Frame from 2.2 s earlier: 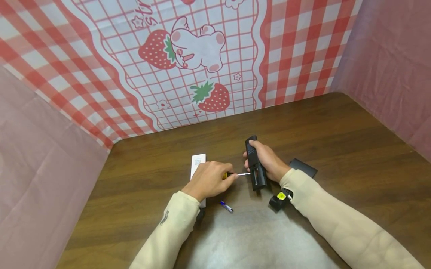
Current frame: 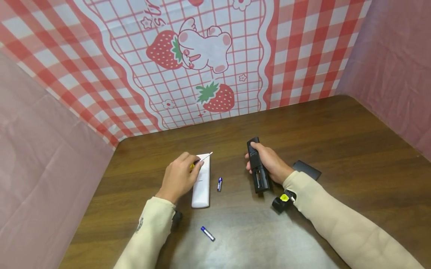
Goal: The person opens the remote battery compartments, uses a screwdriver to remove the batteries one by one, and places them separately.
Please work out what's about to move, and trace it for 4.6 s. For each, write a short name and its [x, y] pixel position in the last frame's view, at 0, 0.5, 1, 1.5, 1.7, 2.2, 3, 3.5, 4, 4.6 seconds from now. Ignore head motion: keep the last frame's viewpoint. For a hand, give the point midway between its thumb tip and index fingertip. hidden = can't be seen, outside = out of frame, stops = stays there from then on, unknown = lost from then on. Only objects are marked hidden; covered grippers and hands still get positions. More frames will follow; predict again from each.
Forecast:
yellow-handled screwdriver: [195, 164] [181, 170] [173, 173] [167, 182] [167, 183] [168, 183] [170, 176] stops
left hand: [205, 162] [191, 166] [183, 171] [178, 173] [177, 173] [178, 174] [178, 174] [178, 172] [182, 167] [194, 171]
right hand: [252, 149] [252, 150] [252, 148] [253, 146] [253, 145] [254, 144] [256, 146] [262, 145] [258, 150] [255, 153]

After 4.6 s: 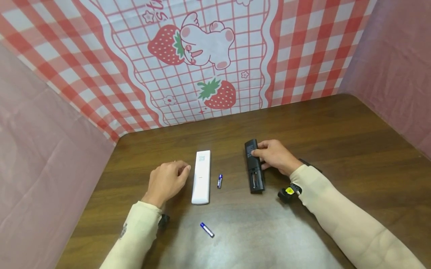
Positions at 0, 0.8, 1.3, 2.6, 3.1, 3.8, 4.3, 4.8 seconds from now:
black remote control: [254, 167] [253, 168] [239, 167] stops
left hand: [194, 167] [204, 176] [207, 178] [198, 181] [193, 178] stops
right hand: [256, 151] [257, 150] [261, 148] [241, 161] [227, 164] [214, 166] [208, 164] [203, 166]

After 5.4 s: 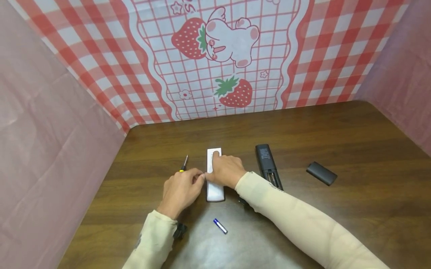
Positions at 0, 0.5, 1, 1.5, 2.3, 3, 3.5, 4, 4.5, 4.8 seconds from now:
white remote control: [215, 175] [218, 175] [218, 166] [228, 166] [235, 162] [232, 164] [226, 168] [219, 165] [210, 162] [212, 163]
white battery cover: [215, 188] [221, 189] [221, 183] [230, 183] [238, 179] [236, 182] [230, 187] [222, 184] [216, 178] [217, 180]
left hand: [208, 175] [209, 174] [207, 176] [211, 174] [225, 150] [229, 153] [230, 151] [224, 147] [215, 144] [218, 145]
right hand: [215, 166] [217, 163] [219, 155] [230, 156] [238, 149] [234, 153] [228, 155] [226, 153] [224, 164] [220, 171]

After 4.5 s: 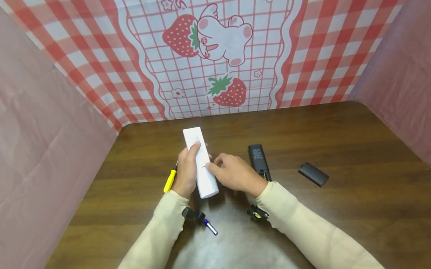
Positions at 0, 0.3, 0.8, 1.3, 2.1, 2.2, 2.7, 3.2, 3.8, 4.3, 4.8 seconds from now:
left hand: [206, 144] [209, 145] [208, 143] [209, 144] [215, 147] [216, 147] [215, 146] [216, 147] [214, 145] [207, 143] [207, 144]
right hand: [215, 164] [211, 171] [208, 172] [208, 173] [210, 177] [210, 177] [211, 177] [213, 175] [213, 171] [212, 167] [213, 171]

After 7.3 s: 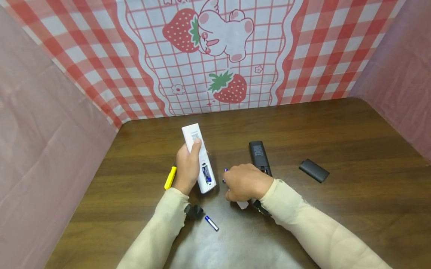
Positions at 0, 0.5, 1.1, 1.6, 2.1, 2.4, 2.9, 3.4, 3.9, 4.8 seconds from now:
white remote control: [200, 158] [200, 158] [200, 158] [201, 159] [202, 160] [204, 161] [205, 161] [207, 160] [218, 146] [231, 141]
right hand: [235, 193] [236, 194] [230, 180] [229, 166] [221, 151] [212, 146] [207, 153] [208, 155] [219, 138] [233, 128]

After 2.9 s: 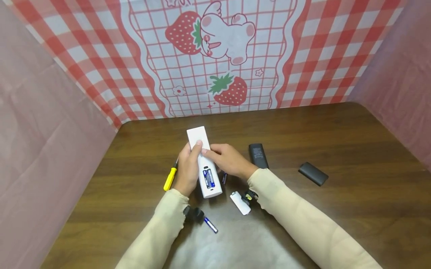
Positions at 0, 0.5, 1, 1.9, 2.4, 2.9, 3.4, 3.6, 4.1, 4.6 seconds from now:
yellow-handled screwdriver: [172, 173] [172, 173] [172, 173] [172, 173] [172, 173] [172, 173] [180, 167] [181, 167] [180, 167] [181, 163]
white remote control: [205, 162] [207, 161] [218, 147] [231, 143] [230, 147] stops
left hand: [206, 142] [209, 141] [208, 138] [200, 142] [189, 155] [181, 164] [182, 166] [183, 168] [181, 168] [181, 163]
right hand: [207, 155] [208, 156] [219, 140] [233, 130] stops

